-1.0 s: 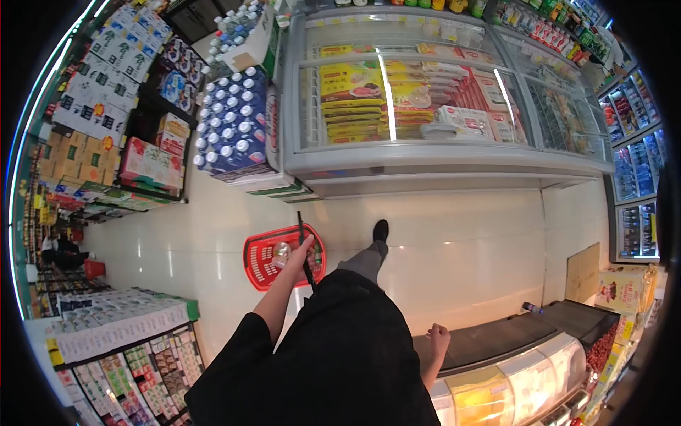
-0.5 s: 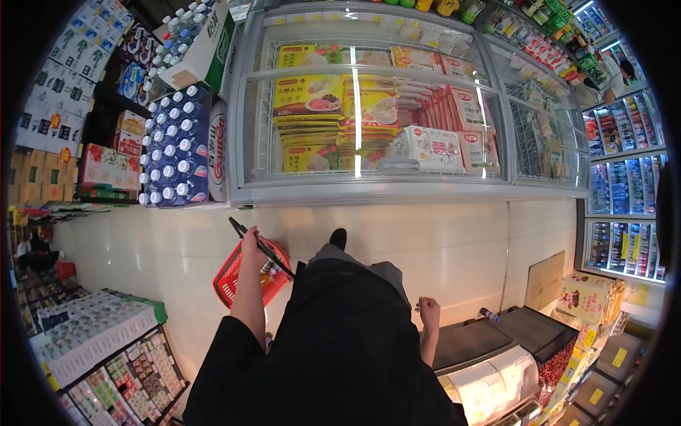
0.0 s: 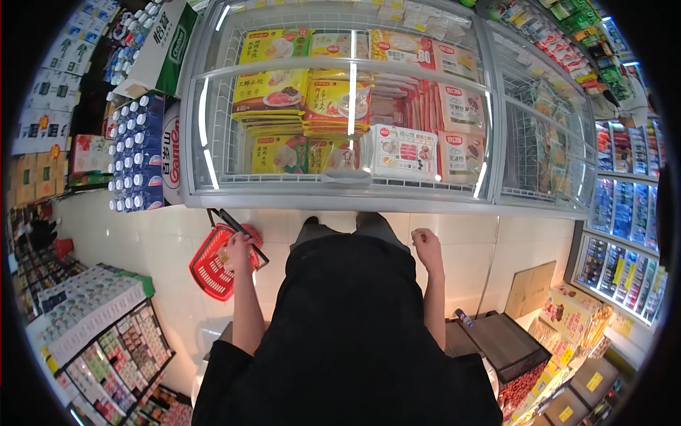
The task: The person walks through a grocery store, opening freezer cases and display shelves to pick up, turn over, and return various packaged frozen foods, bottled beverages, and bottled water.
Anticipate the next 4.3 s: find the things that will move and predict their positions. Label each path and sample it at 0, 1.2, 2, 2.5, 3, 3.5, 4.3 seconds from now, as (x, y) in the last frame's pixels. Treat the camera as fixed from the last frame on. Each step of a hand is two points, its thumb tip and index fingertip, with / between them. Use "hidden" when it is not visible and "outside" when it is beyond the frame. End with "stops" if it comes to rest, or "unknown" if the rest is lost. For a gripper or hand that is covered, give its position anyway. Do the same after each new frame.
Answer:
sliding glass freezer lid: (343, 126) (356, 93) (340, 54) stops
white frozen dumpling package: (404, 152) (404, 152) (404, 149) (408, 147) (366, 197) (253, 262) (320, 238)
left hand: (240, 233)/(242, 232) (344, 121)/(346, 121) (372, 138)/(365, 137) (386, 138)/(376, 143) (321, 173)/(331, 175) (284, 243)/(334, 249) (269, 236)/(278, 224)
right hand: (415, 232)/(417, 233) (386, 152)/(392, 154) (429, 151)/(432, 158) (433, 143)/(436, 151) (410, 262)/(408, 207) (323, 346)/(300, 310) (391, 258)/(369, 236)

